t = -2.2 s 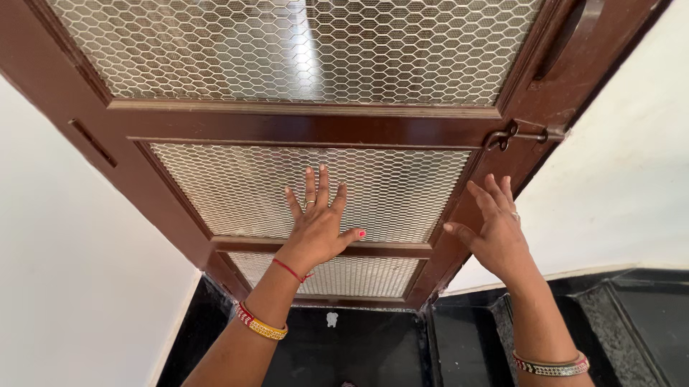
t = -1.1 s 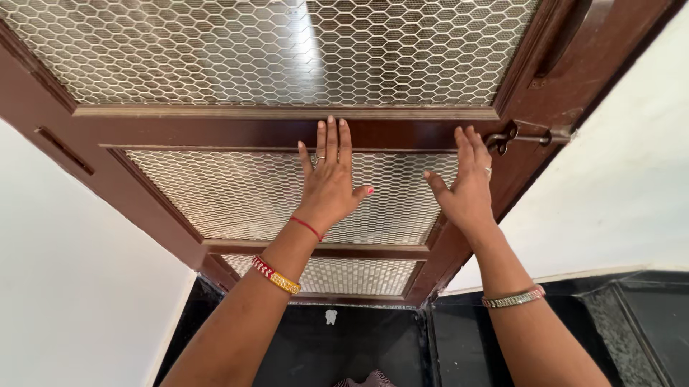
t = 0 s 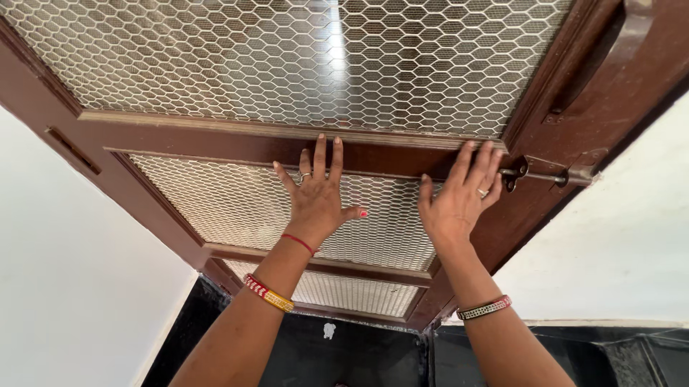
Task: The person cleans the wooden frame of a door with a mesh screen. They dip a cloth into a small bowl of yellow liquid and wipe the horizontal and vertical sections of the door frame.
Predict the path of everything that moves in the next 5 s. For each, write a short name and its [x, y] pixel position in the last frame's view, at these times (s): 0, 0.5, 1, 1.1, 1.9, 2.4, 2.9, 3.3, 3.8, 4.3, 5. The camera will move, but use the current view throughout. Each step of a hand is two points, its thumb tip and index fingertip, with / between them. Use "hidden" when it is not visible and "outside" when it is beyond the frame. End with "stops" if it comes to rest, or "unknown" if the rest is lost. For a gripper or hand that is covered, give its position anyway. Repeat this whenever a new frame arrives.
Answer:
left hand: [369, 215]/[335, 136] [354, 199]/[333, 140] [320, 197]/[303, 155] [297, 189]/[264, 149] [276, 168]/[267, 140] [278, 165]/[269, 139] [252, 161]/[253, 139] [231, 163]/[228, 142] [224, 164]/[206, 139] [487, 173]/[499, 129] [460, 192]/[484, 130]
right hand: [428, 178]/[473, 142] [404, 172]/[457, 141] [381, 179]/[436, 159] [385, 178]/[440, 162] [313, 191]/[344, 157] [330, 197]/[350, 158] [496, 185]/[538, 175] [520, 174]/[539, 182] [497, 171]/[518, 168] [488, 196]/[493, 195] [479, 176]/[533, 143]

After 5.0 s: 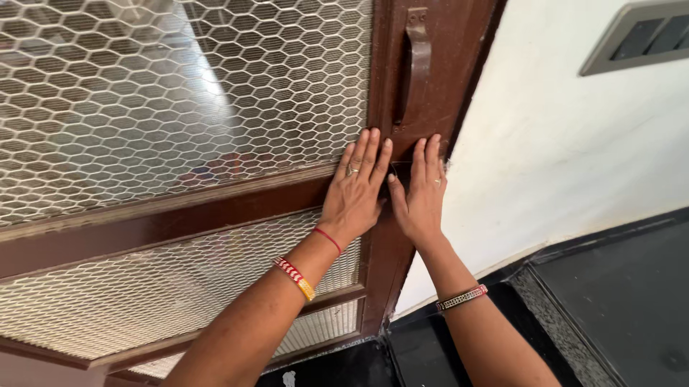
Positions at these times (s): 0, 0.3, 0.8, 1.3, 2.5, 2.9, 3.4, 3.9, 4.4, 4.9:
left hand: [382, 195]/[385, 140] [366, 197]/[382, 158] [292, 231]/[317, 202] [202, 279]/[185, 236] outside [34, 263]/outside [145, 275]/[43, 235] [186, 264]/[116, 223] [263, 255]/[207, 206] [281, 256]/[215, 212]
right hand: [393, 178]/[424, 142] [389, 183]/[424, 149] [339, 208]/[379, 175] [244, 244]/[277, 205] [224, 258]/[256, 218] [229, 258]/[255, 213] [196, 259]/[197, 211] [275, 243]/[275, 197] [386, 238]/[415, 206] [417, 223]/[450, 181]

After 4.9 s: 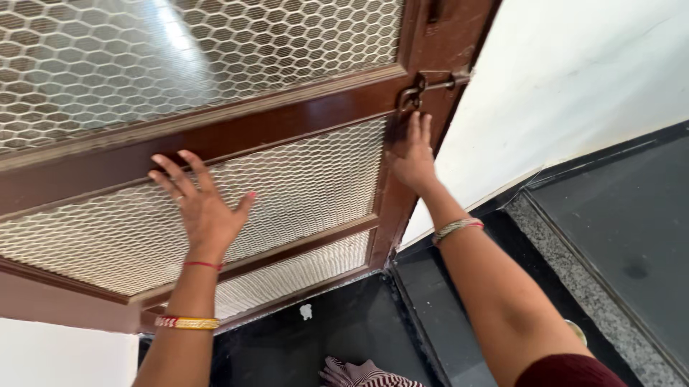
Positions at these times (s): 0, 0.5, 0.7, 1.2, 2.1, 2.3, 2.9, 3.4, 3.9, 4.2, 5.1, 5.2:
small crumpled brown cloth: [571, 361] [571, 361] [571, 361] [571, 361] [571, 361] [571, 361] outside [624, 385] [627, 362] [637, 373] outside outside
left hand: [256, 192]/[182, 149] [287, 191]/[265, 155] [355, 192]/[362, 163] [414, 197]/[420, 160] [454, 272]/[461, 230] [474, 303]/[482, 263] [569, 379]/[563, 342] [583, 379]/[574, 358] [593, 368]/[592, 371] [571, 379]/[560, 361] outside/[523, 368] outside/[520, 369]
right hand: [388, 156]/[418, 111] [384, 182]/[410, 144] [394, 178]/[410, 131] [377, 209]/[392, 187] [519, 356]/[547, 353] outside outside outside [595, 377]/[601, 372] outside/[622, 386] outside outside

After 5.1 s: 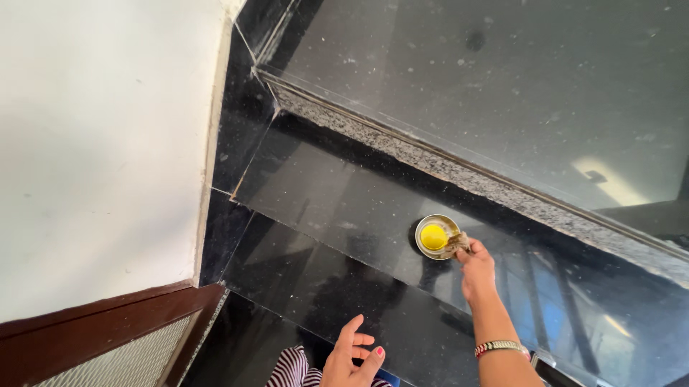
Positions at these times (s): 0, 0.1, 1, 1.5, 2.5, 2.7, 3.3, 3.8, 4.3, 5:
small crumpled brown cloth: [456, 243] [455, 252] outside hidden hidden hidden hidden hidden hidden hidden
left hand: [380, 351]/[356, 320] [377, 357]/[354, 324] outside unknown
right hand: [457, 249]/[457, 239] [456, 256]/[457, 242] [279, 360]/[268, 343] outside unknown

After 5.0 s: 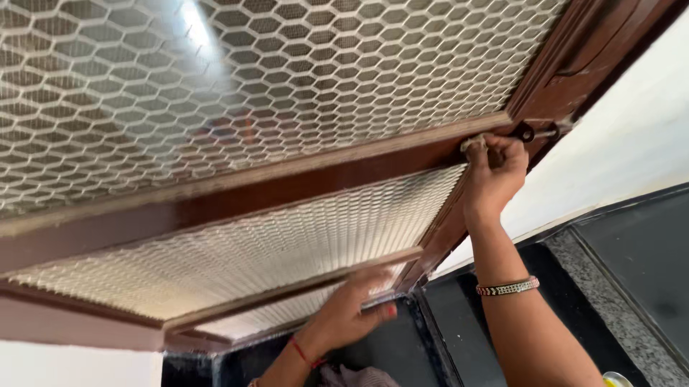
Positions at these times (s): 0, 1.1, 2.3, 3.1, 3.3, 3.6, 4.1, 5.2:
small crumpled brown cloth: [476, 145] [481, 141] [490, 137] [467, 149] [452, 152] [518, 117] [471, 146] [386, 148]
left hand: [397, 313]/[392, 276] [283, 350]/[294, 342] [363, 193]/[377, 152] [366, 190]/[377, 148] [368, 189]/[378, 148] [367, 189]/[378, 148] [365, 188]/[376, 148] [285, 179]/[292, 159]
right hand: [474, 141]/[485, 140] [484, 141]/[494, 142] [493, 137]/[496, 133] [462, 149]/[472, 143] [454, 153]/[457, 148] [522, 117]/[524, 108] [467, 152]/[472, 146] [387, 154]/[387, 147]

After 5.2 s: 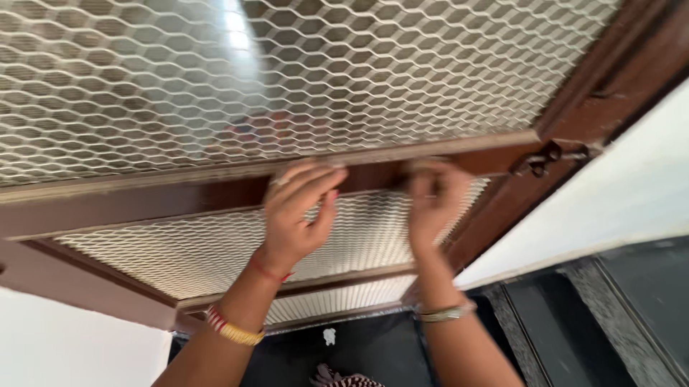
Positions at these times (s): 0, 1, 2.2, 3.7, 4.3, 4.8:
small crumpled brown cloth: [424, 169] [335, 185] [396, 195] [381, 193] [461, 185] [488, 180]
left hand: [332, 190]/[341, 173] [291, 209]/[287, 169] [287, 207]/[279, 168] [285, 207]/[270, 168] [286, 213]/[270, 171] [287, 215]/[271, 174]
right hand: [424, 175]/[425, 168] [338, 194]/[336, 190] [393, 190]/[397, 192] [382, 195]/[379, 195] [466, 189]/[466, 189] [487, 178]/[491, 181]

